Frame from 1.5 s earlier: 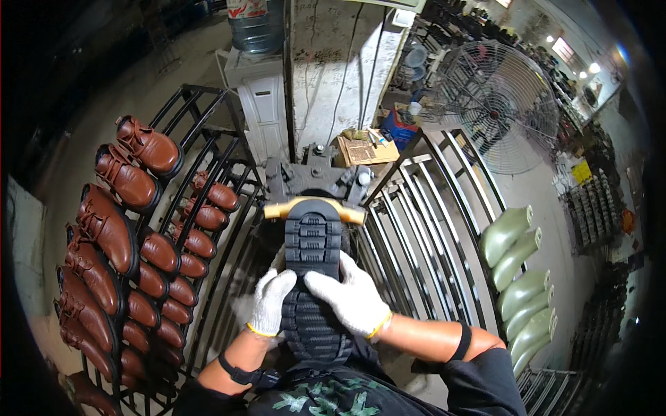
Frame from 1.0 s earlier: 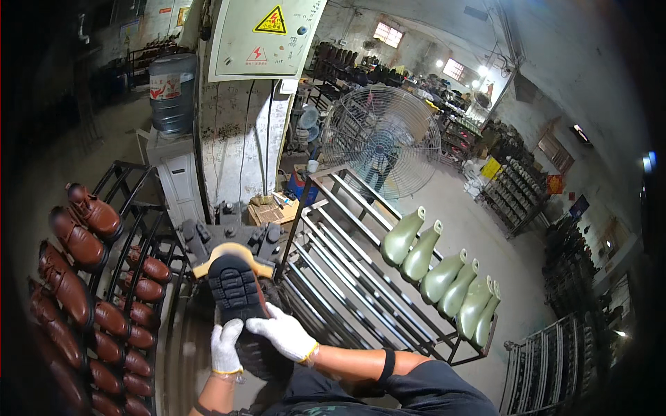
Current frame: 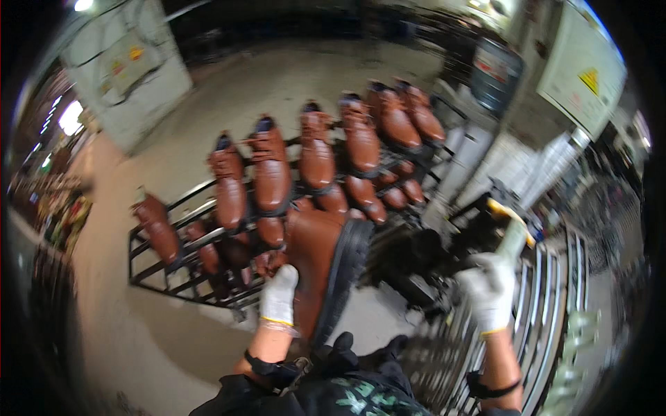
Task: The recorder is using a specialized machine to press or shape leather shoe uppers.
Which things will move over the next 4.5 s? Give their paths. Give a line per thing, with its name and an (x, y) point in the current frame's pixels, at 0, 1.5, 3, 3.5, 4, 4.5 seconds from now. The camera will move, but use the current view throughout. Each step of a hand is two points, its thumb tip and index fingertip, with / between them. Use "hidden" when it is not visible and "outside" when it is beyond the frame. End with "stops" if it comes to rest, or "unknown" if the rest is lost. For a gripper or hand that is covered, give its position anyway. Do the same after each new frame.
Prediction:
brown leather shoe: (325, 268) hidden (200, 204) stops
brown leather shoe: (157, 227) (359, 214) (526, 262) (529, 250) (513, 276) (458, 333)
green plastic shoe last: (510, 245) (567, 302) (586, 295) stops
left hand: (273, 263)/(272, 251) (393, 233)/(402, 239) (505, 261)/(502, 247) (495, 272)/(490, 247) (486, 288)/(488, 279) (409, 361)/(436, 311)
right hand: (466, 280)/(480, 263) (553, 321)/(557, 305) (525, 251)/(527, 237) (510, 267)/(511, 254) (497, 291)/(495, 284) (417, 357)/(429, 339)

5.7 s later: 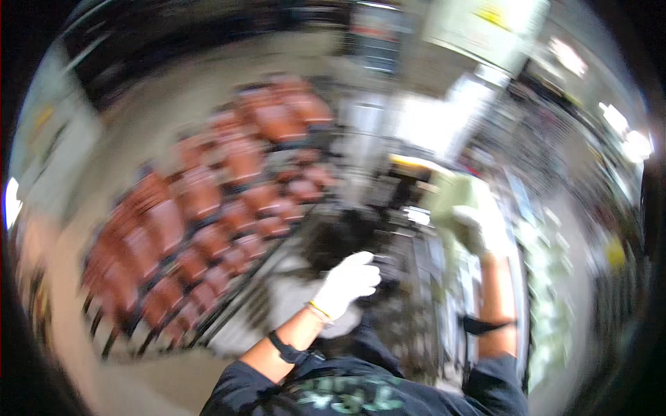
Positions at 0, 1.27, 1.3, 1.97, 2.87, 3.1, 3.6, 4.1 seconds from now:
brown leather shoe: hidden (249, 214) (258, 214) (423, 252) (410, 198) (408, 216) (410, 228) (399, 238)
green plastic shoe last: (454, 213) (524, 207) stops
left hand: (362, 271)/(371, 260) (252, 197)/(249, 196) (257, 200)/(256, 200) (375, 279)/(373, 277) (375, 226)/(382, 221) (376, 251)/(381, 243) (374, 218)/(382, 212) (389, 227)/(392, 215)
right hand: (455, 217)/(462, 201) (393, 249)/(394, 236) (383, 258)/(386, 244) (439, 233)/(462, 222) (412, 218)/(442, 186) (409, 228)/(438, 192) (408, 216)/(438, 195) (399, 238)/(407, 233)

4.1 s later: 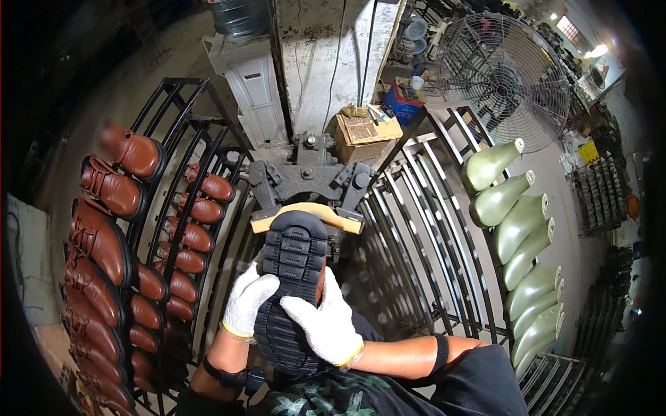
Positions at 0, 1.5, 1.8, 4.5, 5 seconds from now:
brown leather shoe: (293, 289) (252, 341) (234, 347) hidden (165, 236)
brown leather shoe: hidden hidden hidden (334, 307) (339, 278)
left hand: (275, 279)/(281, 251) (245, 360)/(233, 340) (224, 356)/(212, 346) (318, 318)/(323, 305) (273, 313)/(274, 305)
right hand: (287, 299)/(307, 273) (250, 379)/(255, 327) (239, 358)/(227, 313) (372, 308)/(377, 292) (332, 274)/(365, 224)

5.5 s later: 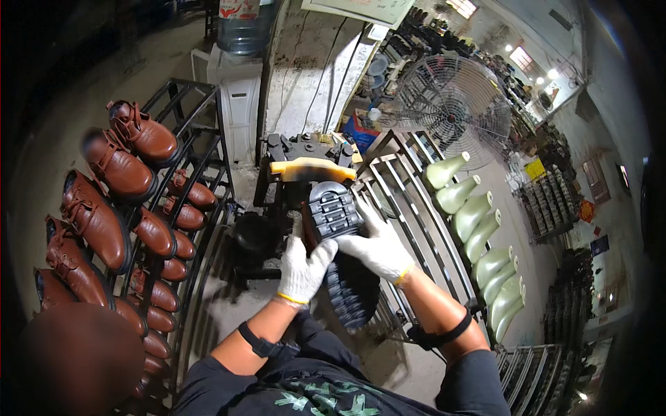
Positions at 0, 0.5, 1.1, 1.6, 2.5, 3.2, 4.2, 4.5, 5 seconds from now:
brown leather shoe: (341, 253) (332, 253) (325, 268) (266, 356) (151, 257) (139, 266) stops
brown leather shoe: hidden hidden hidden hidden hidden (154, 345) (327, 308) (349, 268) (342, 221)
green plastic shoe last: hidden hidden hidden (334, 258) (334, 258) (334, 257) (457, 305) stops
left hand: (313, 240)/(310, 222) (320, 264)/(302, 233) (326, 294)/(323, 284) (252, 358)/(249, 337) (129, 266)/(123, 271) (141, 340)/(141, 328) (330, 305)/(330, 296) (325, 298)/(322, 293) (269, 285)/(267, 275)
right hand: (328, 244)/(347, 206) (330, 257)/(327, 230) (332, 281)/(327, 275) (287, 382)/(274, 342) (322, 325)/(321, 317) (321, 228)/(337, 181) (415, 307)/(414, 311) (360, 264)/(375, 230) (326, 232)/(354, 180)

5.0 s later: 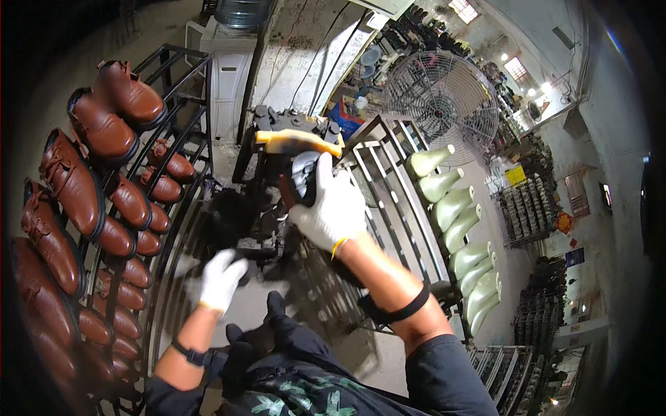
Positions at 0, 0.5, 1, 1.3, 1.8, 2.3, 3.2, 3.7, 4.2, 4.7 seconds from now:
brown leather shoe: (317, 198) (317, 191) (327, 219) (316, 258) (228, 364) (102, 303) hidden hidden (100, 294) (100, 294)
brown leather shoe: hidden hidden hidden hidden hidden hidden hidden hidden (95, 341) (143, 355)
green plastic shoe last: hidden hidden hidden hidden (313, 228) (313, 228) (366, 253) (382, 264) (400, 276) (419, 288)
left hand: (241, 265)/(239, 255) (284, 230)/(282, 210) (279, 241)/(271, 215) (295, 261)/(283, 233) (252, 371)/(246, 321) (79, 286)/(69, 290) (340, 291)/(339, 265) (235, 297)/(227, 291) (85, 308)/(86, 321) (136, 373)/(148, 352)
right hand: (301, 208)/(331, 158) (300, 228)/(295, 211) (298, 251)/(296, 230) (304, 263)/(301, 249) (265, 360)/(260, 345) (302, 273)/(299, 268) (351, 264)/(374, 245) (406, 281)/(413, 280) (383, 271)/(389, 262) (229, 351)/(227, 311)

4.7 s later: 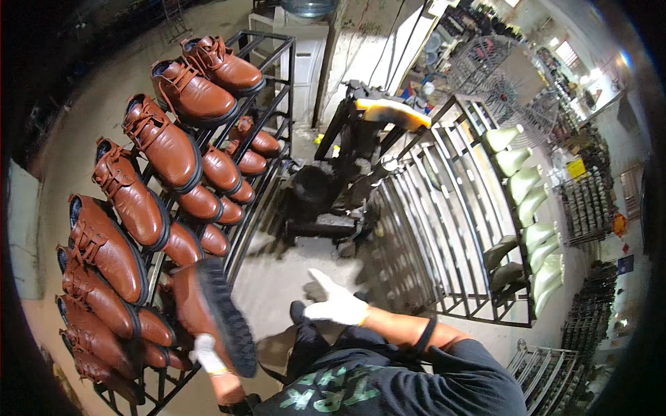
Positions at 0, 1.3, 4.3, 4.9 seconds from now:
brown leather shoe: (213, 315) (400, 199) (178, 308) (162, 292)
green plastic shoe last: hidden hidden (384, 186) (363, 190)
left hand: (201, 333)/(219, 313) (394, 183)/(379, 161) (149, 306)/(137, 312) (158, 355)/(154, 345)
right hand: (311, 312)/(313, 272) (412, 176)/(412, 160) (281, 340)/(279, 323) (399, 167)/(399, 160)

